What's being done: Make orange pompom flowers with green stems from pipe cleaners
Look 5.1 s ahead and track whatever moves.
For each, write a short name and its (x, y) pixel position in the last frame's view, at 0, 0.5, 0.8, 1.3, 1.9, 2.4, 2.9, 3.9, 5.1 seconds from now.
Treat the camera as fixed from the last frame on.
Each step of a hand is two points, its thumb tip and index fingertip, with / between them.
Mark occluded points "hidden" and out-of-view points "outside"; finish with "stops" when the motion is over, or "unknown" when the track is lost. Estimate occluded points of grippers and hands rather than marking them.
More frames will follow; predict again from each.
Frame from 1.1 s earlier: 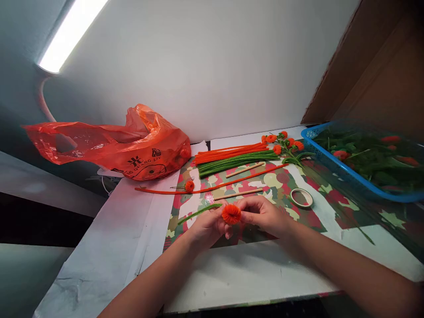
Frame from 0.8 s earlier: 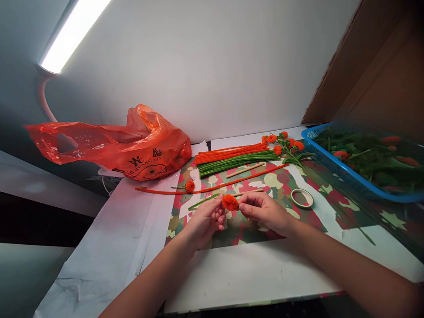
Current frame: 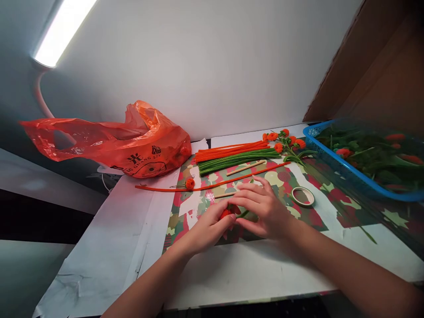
orange pompom flower with green pipe cleaner stem: (227, 215) (226, 212) (220, 208) (225, 211) (228, 207) (227, 213) (231, 215) (232, 208) (243, 214)
left hand: (236, 213)/(236, 220) (230, 198)/(225, 209) (225, 195)/(224, 203) (229, 196)/(230, 206) (233, 210)/(232, 209) (233, 212)/(226, 220) (237, 215)/(235, 220) (235, 214)/(246, 199) (238, 225)/(239, 197)
right hand: (236, 218)/(229, 203) (237, 218)/(227, 217) (247, 199)/(235, 198) (235, 215)/(229, 212) (240, 209)/(237, 208) (232, 219)/(234, 215) (236, 215)/(240, 222) (236, 208)/(242, 222) (245, 212)/(256, 221)

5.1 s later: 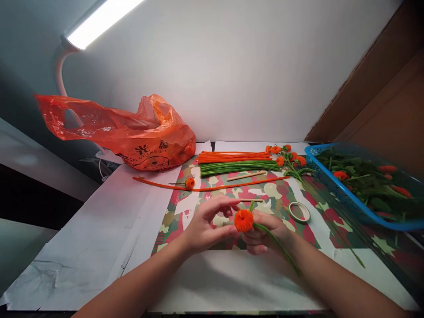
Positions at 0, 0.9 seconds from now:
orange pompom flower with green pipe cleaner stem: (244, 221) (239, 232)
left hand: (239, 230)/(242, 203) (246, 246)/(246, 223)
right hand: (246, 218)/(255, 229) (237, 226)/(237, 235)

